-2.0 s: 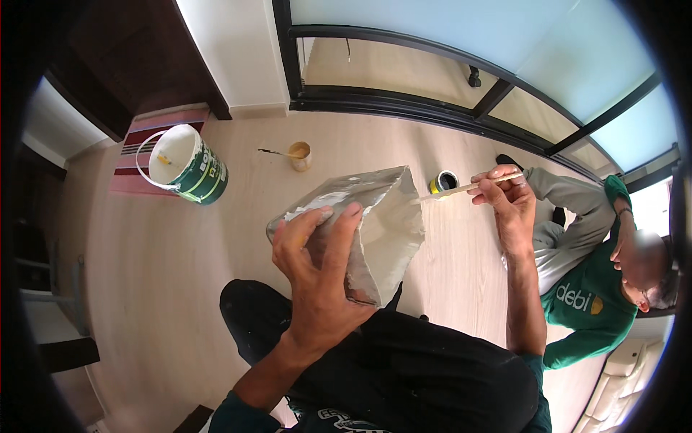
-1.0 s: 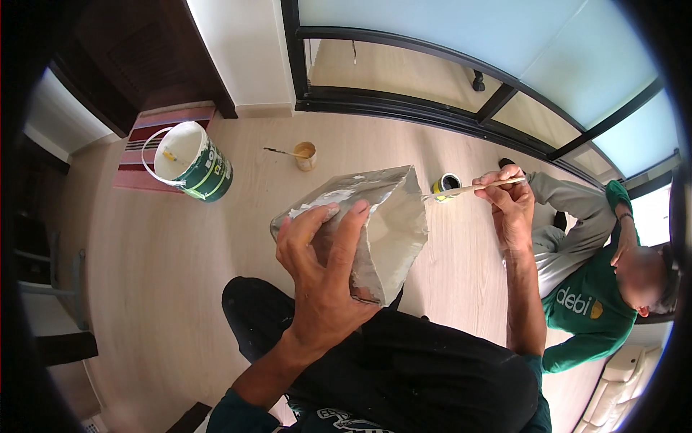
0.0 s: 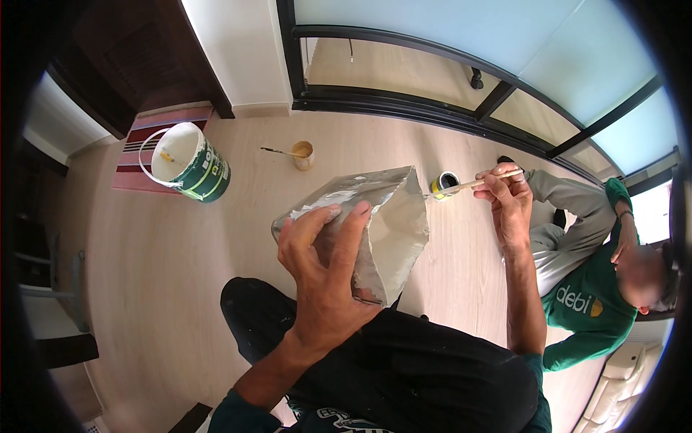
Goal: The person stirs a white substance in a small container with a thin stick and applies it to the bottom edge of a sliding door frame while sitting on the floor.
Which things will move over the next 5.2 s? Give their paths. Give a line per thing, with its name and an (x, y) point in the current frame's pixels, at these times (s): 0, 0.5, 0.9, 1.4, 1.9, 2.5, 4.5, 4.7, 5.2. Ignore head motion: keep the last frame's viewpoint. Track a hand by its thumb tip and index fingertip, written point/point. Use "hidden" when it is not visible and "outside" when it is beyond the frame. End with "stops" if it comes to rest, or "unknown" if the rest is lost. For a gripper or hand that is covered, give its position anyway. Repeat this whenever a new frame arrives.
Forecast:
thin pale wooden stick brush: (475, 183) (475, 184) (435, 217) (418, 225) (416, 233) (414, 229) (477, 182) (468, 184) (464, 184)
left hand: (391, 277)/(364, 211) (393, 282)/(365, 210) (393, 279)/(368, 212) (387, 279)/(362, 211) (391, 280)/(360, 207) (386, 281)/(351, 208) stops
right hand: (490, 176)/(493, 169) (492, 172)/(493, 170) (439, 217)/(450, 208) (402, 235)/(408, 227) (410, 235)/(408, 228) (405, 239)/(405, 227) (484, 184)/(495, 170) (478, 183)/(485, 170) (479, 176)/(479, 167)

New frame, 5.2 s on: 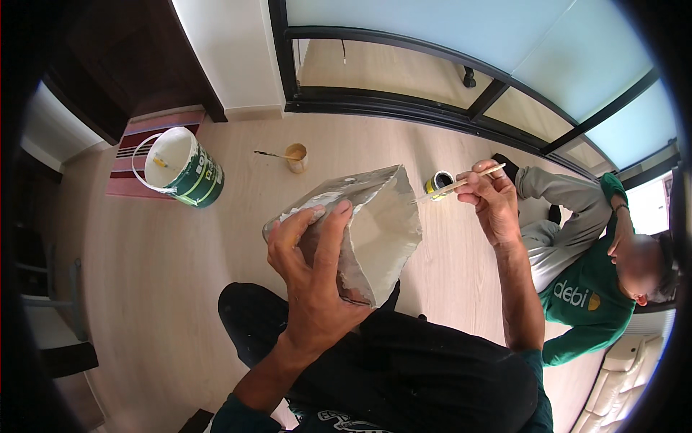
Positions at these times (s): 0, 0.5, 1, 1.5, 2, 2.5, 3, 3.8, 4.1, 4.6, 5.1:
paint-coated rectangular plastic tub: (356, 227) (355, 226) (354, 225) (355, 226) (343, 226) (236, 222) (245, 210) stops
thin pale wooden stick brush: (460, 183) (463, 180) (461, 178) (458, 181) (451, 181) (419, 183) (398, 186) (377, 184) (371, 188) (378, 166) (351, 139)
small round can of white paint: hidden hidden hidden hidden hidden (344, 194) (344, 194) (344, 194) (346, 197) (347, 182) (302, 173)
left hand: (384, 280)/(345, 208) (383, 279)/(346, 207) (384, 279)/(345, 207) (382, 278)/(344, 206) (369, 276)/(325, 205) (258, 258)/(192, 235) (261, 230)/(214, 234) (344, 221)/(321, 198) (352, 219)/(334, 196) (354, 200)/(336, 180) (318, 189)/(294, 172)
right hand: (474, 175)/(475, 166) (477, 172)/(477, 164) (475, 166)/(476, 166) (469, 165)/(471, 171) (463, 172)/(465, 165) (432, 174)/(428, 179) (408, 182)/(406, 186) (380, 183)/(380, 185) (374, 186)/(374, 188) (386, 165)/(384, 169) (353, 138)/(356, 137)

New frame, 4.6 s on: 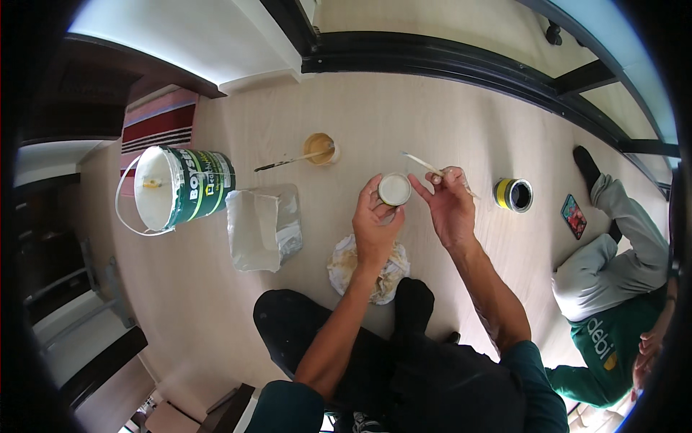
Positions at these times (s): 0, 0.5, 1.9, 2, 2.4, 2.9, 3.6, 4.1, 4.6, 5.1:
thin pale wooden stick brush: (439, 173) (401, 145) (344, 126) (353, 118) (382, 115) (358, 164) (360, 173) (360, 172) (363, 175) (364, 169)
small round can of white paint: (394, 191) (328, 189) (329, 181) stops
left hand: (402, 207)/(379, 176) (354, 201)/(319, 174) (354, 194)/(322, 171) (351, 192)/(319, 169) (349, 188)/(316, 164) stops
right hand: (450, 174)/(447, 177) (405, 146)/(409, 141) (336, 129)/(341, 121) (348, 116)/(355, 114) (364, 116)/(374, 119) (361, 166)/(356, 160) (368, 178)/(350, 173) (369, 179)/(353, 173) (370, 178)/(352, 172) (371, 174)/(355, 168)

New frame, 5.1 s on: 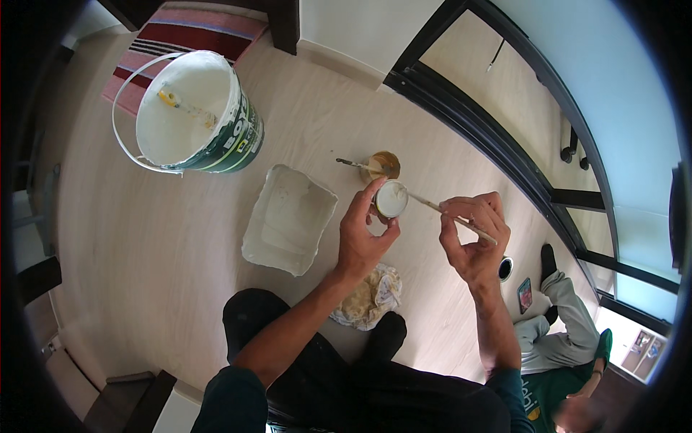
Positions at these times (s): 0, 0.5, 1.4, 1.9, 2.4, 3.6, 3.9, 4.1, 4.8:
thin pale wooden stick brush: (447, 214) (463, 194) (422, 162) (414, 158) (437, 159) (452, 230) (457, 223) (453, 229) (457, 220)
small round can of white paint: (390, 199) (397, 202) (388, 208) (381, 202) (380, 199) (401, 212) stops
left hand: (393, 221)/(381, 178) (399, 225)/(390, 181) (395, 229)/(378, 189) (389, 222)/(371, 184) (387, 219)/(367, 181) (401, 233)/(395, 189) stops
right hand: (445, 220)/(445, 211) (467, 191)/(468, 192) (422, 165)/(427, 159) (410, 160)/(414, 153) (443, 159)/(446, 156) (449, 231)/(453, 225) (454, 227)/(457, 220) (451, 231)/(453, 226) (455, 223)/(457, 219)

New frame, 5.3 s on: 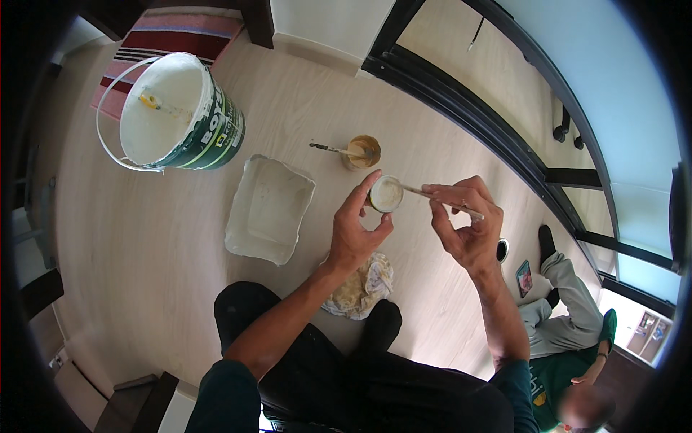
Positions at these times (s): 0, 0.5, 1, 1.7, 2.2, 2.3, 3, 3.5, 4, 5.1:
thin pale wooden stick brush: (437, 199) (442, 204) (438, 208) (435, 204) (432, 203) (432, 207) (426, 209) (429, 209) (435, 207) (432, 199)
right hand: (437, 203)/(437, 196) (440, 210)/(441, 205) (433, 209)/(435, 202) (432, 207)/(433, 202) (433, 207)/(431, 200) (431, 209)/(428, 202) (430, 210)/(428, 204) (429, 212)/(425, 205) (433, 209)/(430, 205) (435, 205)/(431, 201)

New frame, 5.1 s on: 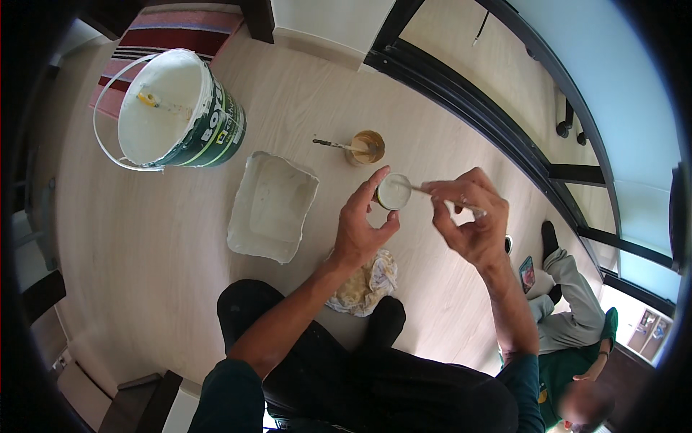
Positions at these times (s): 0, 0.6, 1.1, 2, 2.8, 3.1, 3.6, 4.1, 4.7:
thin pale wooden stick brush: (438, 196) (467, 177) (459, 173) (471, 175) (475, 181) (466, 181) stops
small round can of white paint: (393, 192) (407, 204) (408, 206) (408, 206) (407, 202) (403, 200) (405, 199) (406, 201) (410, 204)
left hand: (393, 216)/(386, 168) (403, 227)/(406, 180) (403, 229)/(409, 182) (402, 228)/(408, 182) (401, 225)/(403, 178) (401, 225)/(403, 176) (400, 224)/(400, 175) (400, 225)/(402, 177) (403, 229)/(409, 180)
right hand: (440, 203)/(437, 198) (482, 171)/(480, 165) (475, 157)/(473, 158) (483, 167)/(483, 158) (487, 172)/(485, 169) (481, 170)/(480, 170) (487, 174)/(486, 168) (483, 175)/(486, 165) (480, 175)/(489, 168)

